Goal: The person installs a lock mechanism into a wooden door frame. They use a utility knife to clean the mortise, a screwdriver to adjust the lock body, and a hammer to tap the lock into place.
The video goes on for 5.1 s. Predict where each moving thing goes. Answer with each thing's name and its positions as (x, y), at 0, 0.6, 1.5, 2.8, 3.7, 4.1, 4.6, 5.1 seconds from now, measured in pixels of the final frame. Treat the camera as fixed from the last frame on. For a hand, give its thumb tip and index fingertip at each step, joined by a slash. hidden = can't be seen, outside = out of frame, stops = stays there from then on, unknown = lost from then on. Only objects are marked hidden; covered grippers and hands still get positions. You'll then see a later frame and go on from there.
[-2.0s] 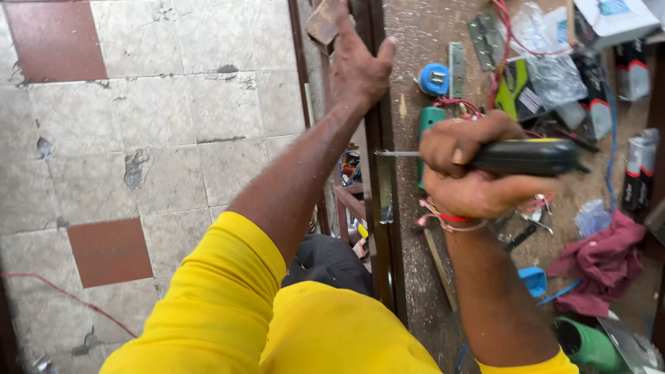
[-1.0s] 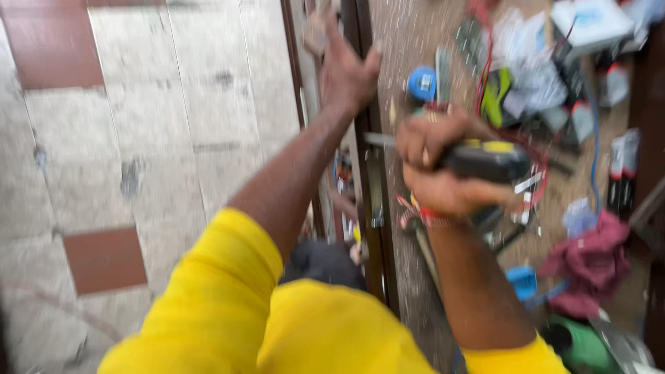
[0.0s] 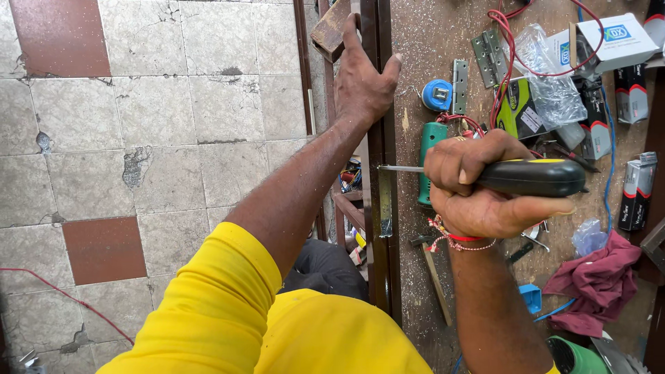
flat file with black and yellow handle: (478, 173) (443, 184) hidden (426, 234) (419, 244) (410, 233) (413, 235) (417, 234)
right hand: (572, 216)/(472, 178) (512, 234)/(438, 188) (402, 180)/(423, 151) (421, 253)/(406, 233) (417, 247)/(412, 247) (410, 233)/(394, 214) (411, 241)/(400, 230) (413, 237)/(395, 221)

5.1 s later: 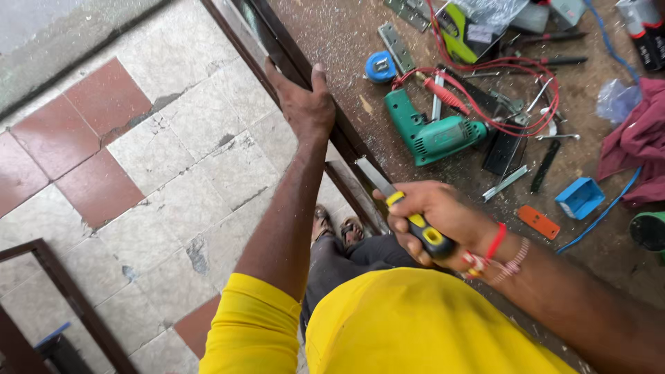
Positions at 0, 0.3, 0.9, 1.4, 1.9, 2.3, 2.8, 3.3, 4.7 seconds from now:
flat file with black and yellow handle: (400, 204) (395, 192) (393, 183) (440, 210) (447, 203) (421, 171) (399, 170) (376, 159) (382, 144)
right hand: (396, 209)/(379, 202) (392, 192)/(382, 195) (395, 182)/(382, 189) (442, 222)/(397, 198) (474, 225)/(464, 198) (450, 171)/(444, 149) (419, 168)/(419, 151) (386, 153)/(388, 136) (419, 145)/(397, 151)

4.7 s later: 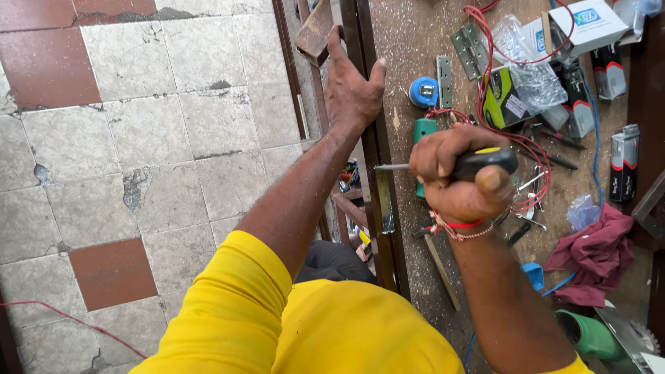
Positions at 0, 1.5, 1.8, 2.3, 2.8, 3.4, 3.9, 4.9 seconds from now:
flat file with black and yellow handle: (445, 165) (460, 184) (463, 197) (456, 183) (459, 248) (452, 271) (488, 275) (527, 289)
left hand: (378, 61)/(329, 26) (378, 65)/(328, 31) (376, 61)/(326, 25) (377, 62)/(328, 32) (375, 69)/(360, 81) (370, 77)/(358, 82) unknown
right hand: (493, 182)/(447, 178) (516, 214)/(466, 196) (516, 219)/(471, 208) (502, 218)/(461, 197) (517, 289)/(466, 267) (493, 320)/(458, 292) (563, 329)/(494, 288) (596, 331)/(531, 297)

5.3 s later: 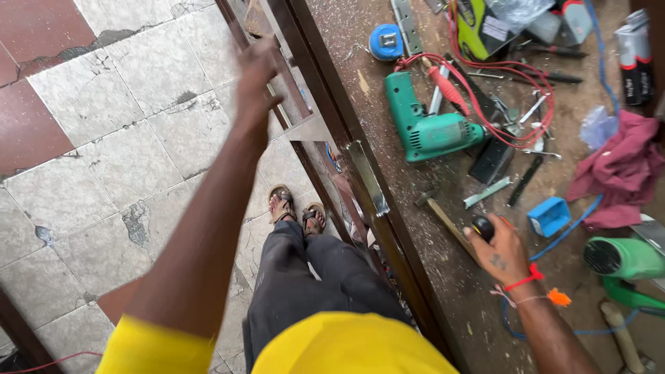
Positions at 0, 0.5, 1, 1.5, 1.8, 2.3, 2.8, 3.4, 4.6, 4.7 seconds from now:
flat file with black and yellow handle: (482, 228) (482, 248) (498, 257) stops
black mortise lock with metal faceplate: (492, 159) (492, 159) (492, 159) (487, 225) (376, 174) (372, 178) (379, 194) (372, 178) (365, 178) (365, 178)
left hand: (270, 58)/(242, 45) (232, 313)/(218, 307) (229, 259)/(218, 244) (211, 278)/(204, 268) (195, 238)/(189, 226) (186, 223)/(179, 210) (354, 160)/(378, 148) (353, 144)/(371, 134) (335, 114)/(359, 115) (332, 103)/(361, 107)
right hand: (467, 230)/(481, 225) (456, 236)/(469, 221) (456, 157)/(490, 155) (460, 233)/(462, 220) (382, 196)/(393, 178) (380, 210)/(399, 190) (386, 227)/(401, 205) (381, 218)/(396, 207) (385, 229)/(396, 218) (380, 228)/(392, 218)

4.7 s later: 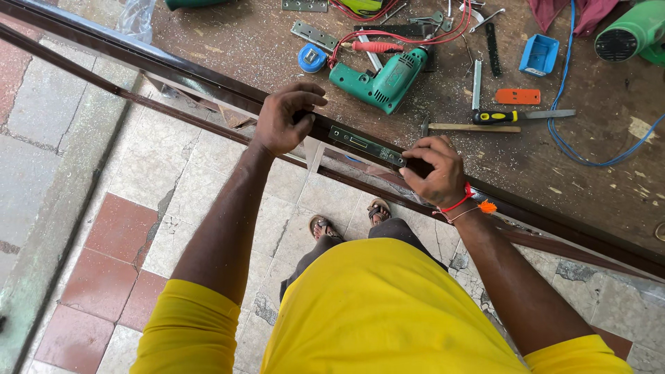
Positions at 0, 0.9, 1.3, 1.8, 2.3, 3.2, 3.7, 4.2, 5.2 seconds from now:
left hand: (304, 119)/(322, 105) (334, 138)/(335, 128) (327, 134)/(328, 122) (329, 136)/(331, 121) (324, 135)/(328, 121) (281, 93)/(252, 62) (206, 190)/(194, 134) (322, 159)/(323, 130) (329, 152)/(327, 140)
right hand: (406, 169)/(409, 155) (405, 169)/(409, 160) (406, 168)/(408, 155) (398, 174)/(406, 155) (398, 172)/(405, 155) (376, 169)/(383, 115) (198, 210)/(174, 198) (405, 180)/(411, 161) (398, 178)/(405, 169)

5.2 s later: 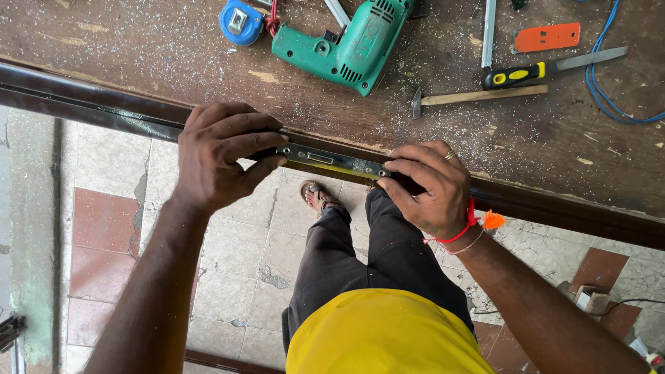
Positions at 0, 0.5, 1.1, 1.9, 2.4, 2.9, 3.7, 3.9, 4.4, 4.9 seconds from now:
black mortise lock with metal faceplate: (332, 161) (334, 163) (334, 159) (334, 158) (335, 157) (337, 153) (337, 153) (337, 153) (352, 154) (372, 153)
left hand: (286, 156)/(279, 143) (287, 154)/(285, 138) (286, 151)/(280, 135) (282, 149)/(280, 139) (289, 149)/(283, 132) (188, 111)/(190, 68) (193, 109)/(196, 71) (195, 107)/(198, 72) (329, 154)/(338, 131) (330, 152)/(360, 126)
right hand: (382, 179)/(390, 168) (387, 180)/(396, 171) (379, 180)/(392, 165) (391, 179)/(397, 168) (391, 175)/(396, 166) (415, 165)/(414, 144) (417, 163)/(412, 145) (419, 163)/(413, 147) (413, 158)/(409, 142) (408, 146)/(406, 133)

